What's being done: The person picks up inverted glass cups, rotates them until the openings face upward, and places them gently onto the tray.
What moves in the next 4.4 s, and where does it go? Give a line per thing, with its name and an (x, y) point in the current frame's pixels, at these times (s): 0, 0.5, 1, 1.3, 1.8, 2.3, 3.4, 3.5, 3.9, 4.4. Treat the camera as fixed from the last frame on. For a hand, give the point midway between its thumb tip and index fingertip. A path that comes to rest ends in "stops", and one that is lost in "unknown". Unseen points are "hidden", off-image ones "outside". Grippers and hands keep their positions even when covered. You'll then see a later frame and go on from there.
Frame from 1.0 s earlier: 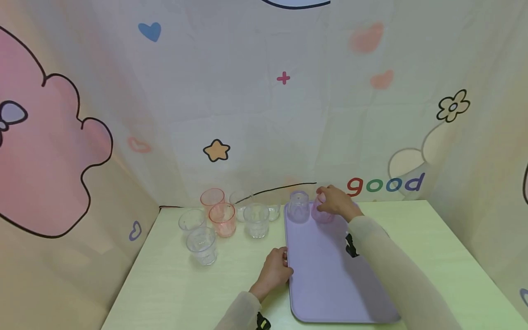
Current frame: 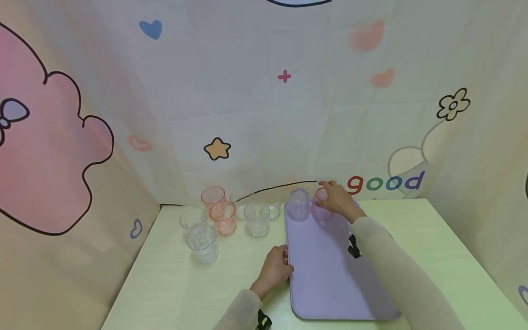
left hand: (289, 251) (289, 250) (290, 251) (289, 251) (290, 251) (290, 251) (290, 252) (290, 252) (292, 249) (280, 240)
right hand: (317, 190) (321, 187) (328, 194) (336, 200) (354, 216) (370, 232) (377, 248) stops

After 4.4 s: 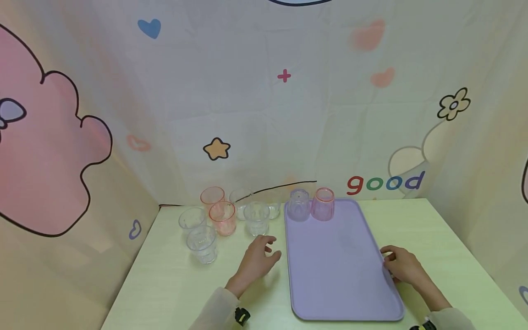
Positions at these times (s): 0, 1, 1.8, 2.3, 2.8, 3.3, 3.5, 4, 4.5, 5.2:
clear faceted glass cup: (203, 245) (203, 245) (204, 244) (204, 245) (205, 245) (205, 246) (206, 247) (213, 244) (222, 239) (243, 228)
left hand: (280, 240) (228, 227) (217, 232) (219, 231) (220, 233) (220, 236) (220, 236) (223, 232) (228, 227) (245, 218)

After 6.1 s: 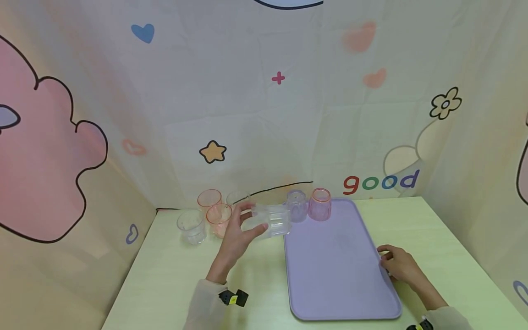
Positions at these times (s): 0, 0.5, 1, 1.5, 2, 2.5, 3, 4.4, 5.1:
clear faceted glass cup: (270, 221) (273, 220) (274, 220) (284, 224) (289, 227) (293, 229) (294, 230) (330, 215) (345, 204)
left hand: (264, 211) (266, 210) (267, 211) (275, 215) (281, 218) (283, 218) (284, 217) (282, 232) (287, 247)
right hand: (375, 249) (373, 244) (346, 222) (316, 218) (304, 217) (302, 219) (301, 222) (328, 207) (341, 197)

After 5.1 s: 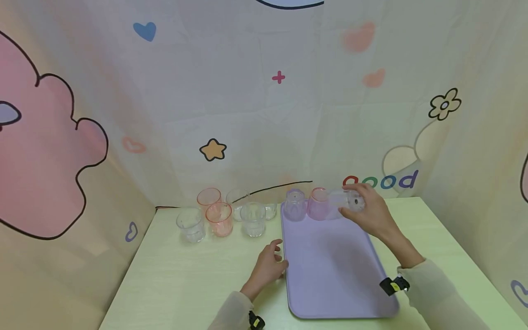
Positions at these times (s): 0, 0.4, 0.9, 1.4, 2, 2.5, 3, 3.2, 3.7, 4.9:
right hand: (340, 196) (344, 193) (348, 191) (345, 192) (340, 197) (336, 194) (335, 192) (335, 191) (336, 189) (356, 218)

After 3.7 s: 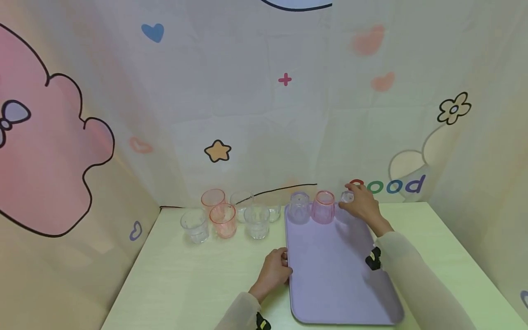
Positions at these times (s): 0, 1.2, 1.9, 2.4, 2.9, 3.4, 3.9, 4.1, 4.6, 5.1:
left hand: (289, 253) (289, 253) (289, 253) (289, 254) (289, 253) (291, 252) (284, 241) (277, 236) (253, 222) (232, 219)
right hand: (340, 193) (361, 223) (372, 240) (375, 248) stops

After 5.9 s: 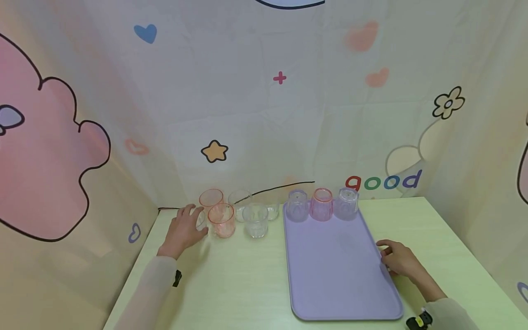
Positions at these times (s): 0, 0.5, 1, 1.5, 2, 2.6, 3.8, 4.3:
clear glass cup: (194, 226) (195, 226) (195, 226) (194, 225) (190, 219) (195, 205) (229, 209) (247, 217)
left hand: (212, 214) (213, 213) (212, 215) (210, 213) (202, 207) (203, 197) (227, 199) (243, 204)

